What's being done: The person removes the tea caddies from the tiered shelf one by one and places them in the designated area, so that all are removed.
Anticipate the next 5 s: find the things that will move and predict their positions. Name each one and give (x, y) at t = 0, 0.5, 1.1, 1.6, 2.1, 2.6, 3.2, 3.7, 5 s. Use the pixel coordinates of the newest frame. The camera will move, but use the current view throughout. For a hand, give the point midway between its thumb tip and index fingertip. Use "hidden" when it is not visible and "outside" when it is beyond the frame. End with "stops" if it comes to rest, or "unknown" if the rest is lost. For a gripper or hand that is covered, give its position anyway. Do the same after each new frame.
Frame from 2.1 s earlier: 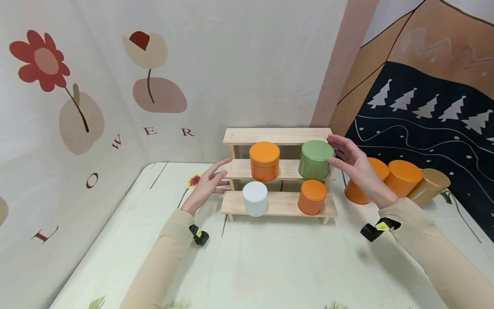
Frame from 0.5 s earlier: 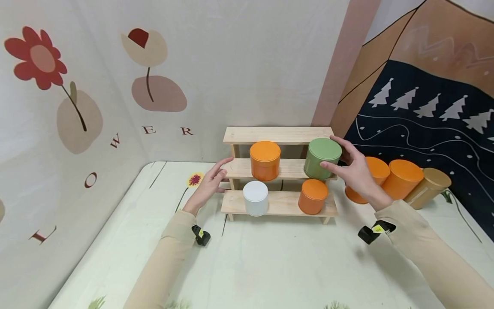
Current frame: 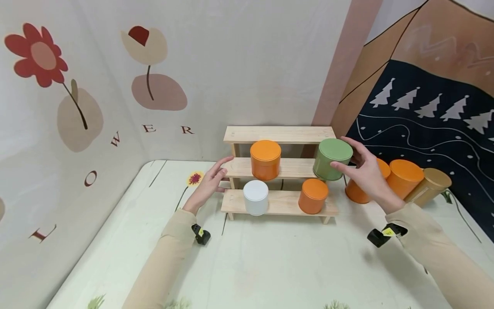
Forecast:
green round tea tin: (333, 159) (343, 162) (357, 167) (364, 175) (370, 183) (374, 193) (374, 201) (373, 206) (371, 208)
right hand: (332, 150) (345, 153) (360, 159) (367, 165) (375, 174) (379, 183) (379, 192) (377, 197) (376, 200)

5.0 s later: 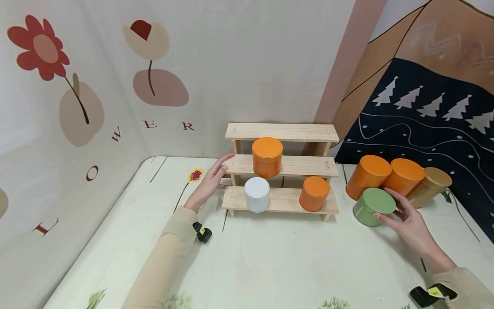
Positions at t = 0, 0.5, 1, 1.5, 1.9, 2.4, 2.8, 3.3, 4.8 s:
right hand: (377, 199) (388, 193) (388, 185) (375, 182) (360, 176) (342, 171) (328, 166) (309, 160) (270, 151)

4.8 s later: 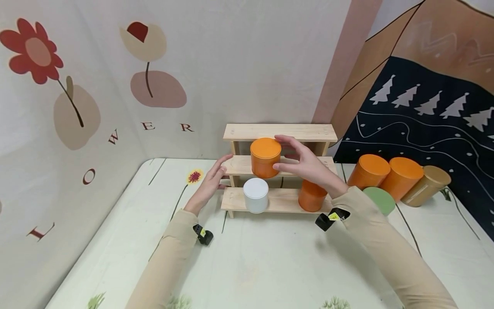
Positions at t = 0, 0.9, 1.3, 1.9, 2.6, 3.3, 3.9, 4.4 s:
wide orange round tea tin: (266, 158) (265, 158) (270, 158) (280, 157) (302, 151) (324, 155) (345, 160) (361, 169)
right hand: (268, 151) (262, 150) (267, 150) (277, 149) (302, 142) (325, 145) (347, 152) (364, 159)

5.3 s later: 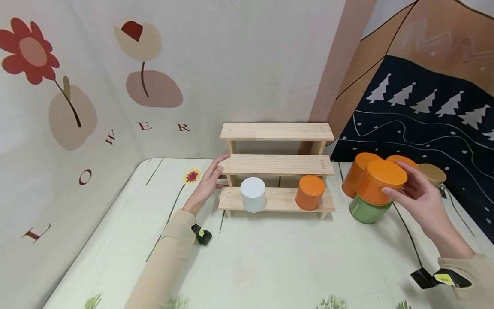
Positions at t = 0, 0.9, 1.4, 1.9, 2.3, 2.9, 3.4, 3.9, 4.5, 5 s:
wide orange round tea tin: (381, 182) (403, 193) (416, 196) (418, 196) (411, 201) (403, 207) (404, 209) stops
left hand: (219, 160) (219, 160) (218, 160) (219, 160) (219, 160) (218, 160) (219, 160) (212, 163) (211, 181) (215, 193)
right hand: (385, 174) (412, 186) (425, 189) (426, 192) (418, 196) (409, 203) (409, 203) (416, 189) (374, 184) (345, 181)

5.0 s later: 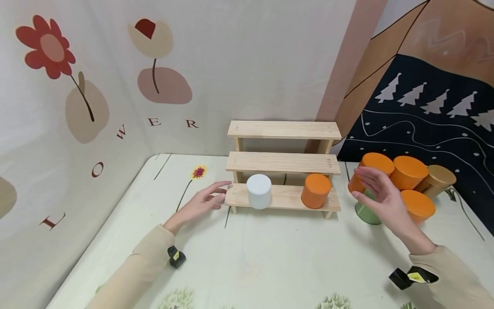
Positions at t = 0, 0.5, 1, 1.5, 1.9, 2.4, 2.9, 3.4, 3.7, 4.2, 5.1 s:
small orange round tea tin: (316, 191) (316, 191) (316, 191) (315, 190) (318, 192) (330, 197) (341, 204) (352, 211) (358, 213) (367, 218) (380, 224)
right hand: (351, 180) (329, 183) (320, 182) (311, 184) (314, 186) (327, 191) (339, 197) (352, 203) (358, 207) (366, 212) (381, 221)

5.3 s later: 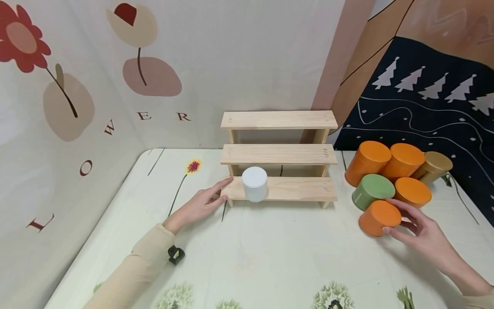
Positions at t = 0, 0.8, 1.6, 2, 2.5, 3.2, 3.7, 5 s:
right hand: (381, 212) (385, 213) (386, 205) (364, 200) (335, 197) (301, 199) (281, 196) (248, 178)

